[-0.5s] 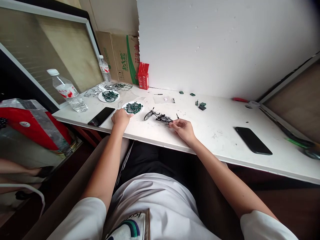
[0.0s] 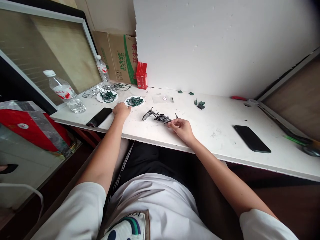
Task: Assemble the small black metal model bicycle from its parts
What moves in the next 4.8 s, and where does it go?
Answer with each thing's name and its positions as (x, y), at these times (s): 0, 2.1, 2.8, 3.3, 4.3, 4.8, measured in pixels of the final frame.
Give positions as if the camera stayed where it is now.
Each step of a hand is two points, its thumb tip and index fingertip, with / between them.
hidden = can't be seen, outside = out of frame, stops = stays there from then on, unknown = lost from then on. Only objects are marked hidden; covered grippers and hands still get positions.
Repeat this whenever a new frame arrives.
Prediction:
small black model bicycle: (157, 117) (156, 115) (160, 113) (159, 113) (148, 112) (149, 112)
clear water bottle with white cap: (66, 93) hidden (58, 86) stops
right hand: (168, 122)/(170, 125) (167, 121)/(170, 125) (170, 120)/(170, 123) (168, 123)/(167, 124) (163, 119)/(161, 118) (164, 120)/(162, 120)

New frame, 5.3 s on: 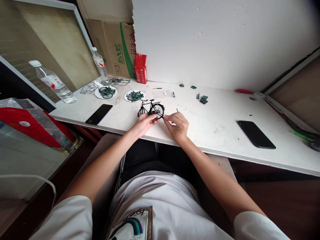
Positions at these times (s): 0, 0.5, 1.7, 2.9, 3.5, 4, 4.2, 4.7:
right hand: (164, 117)/(163, 120) (164, 117)/(164, 120) (162, 119)/(158, 116) stops

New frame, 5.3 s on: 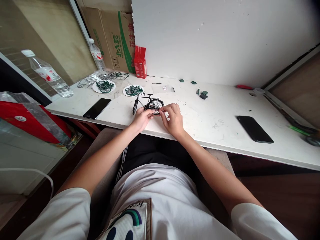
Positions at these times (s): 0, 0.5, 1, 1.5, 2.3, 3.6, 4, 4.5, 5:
small black model bicycle: (148, 104) (149, 105) (149, 105) (148, 105) (141, 103) (141, 102) (141, 102) (137, 101) (137, 101)
left hand: (156, 111)/(154, 109) (158, 106)/(157, 108) (157, 106)/(155, 108) (156, 104)/(154, 107) (150, 102)/(147, 104) (149, 103)/(145, 104) (149, 102)/(145, 104) (145, 100)/(140, 104) (146, 100)/(142, 103)
right hand: (161, 111)/(159, 110) (162, 109)/(161, 110) (162, 110)/(161, 110) (161, 111)/(161, 110) (170, 113)/(168, 114) (195, 107)/(189, 104) (194, 106)/(189, 105) (181, 105)/(177, 103) (161, 103)/(159, 101)

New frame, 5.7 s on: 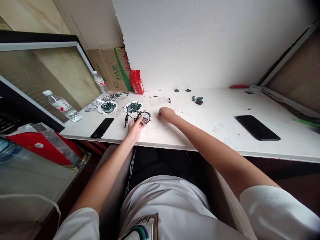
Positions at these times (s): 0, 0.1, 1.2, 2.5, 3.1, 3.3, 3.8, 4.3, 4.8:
left hand: (144, 116)/(142, 118) (144, 116)/(142, 119) (147, 118)/(145, 119) (148, 118)/(146, 119) (148, 118)/(146, 120) stops
right hand: (159, 117)/(160, 117) (159, 118)/(160, 117) (156, 117)/(158, 119) (158, 117)/(160, 114) (158, 117)/(162, 113) stops

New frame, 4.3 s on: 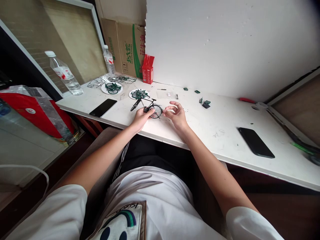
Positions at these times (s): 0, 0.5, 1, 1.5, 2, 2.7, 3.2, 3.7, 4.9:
right hand: (164, 110)/(170, 104) (165, 108)/(171, 105) (162, 112)/(167, 106) (163, 110)/(169, 105) (164, 109)/(167, 107) (172, 105)/(173, 99) (169, 106)/(179, 96) (168, 108)/(175, 101) (164, 110)/(171, 105)

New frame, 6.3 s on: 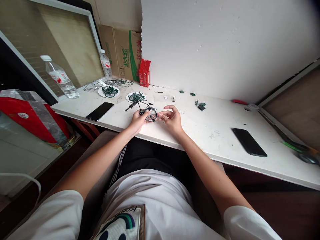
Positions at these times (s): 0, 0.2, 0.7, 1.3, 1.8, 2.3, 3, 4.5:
right hand: (159, 114)/(165, 109) (159, 114)/(165, 109) (158, 114)/(165, 109) (158, 114)/(164, 109) (158, 115)/(166, 108) (158, 115)/(166, 108) (158, 115)/(159, 116) (157, 119)/(158, 117)

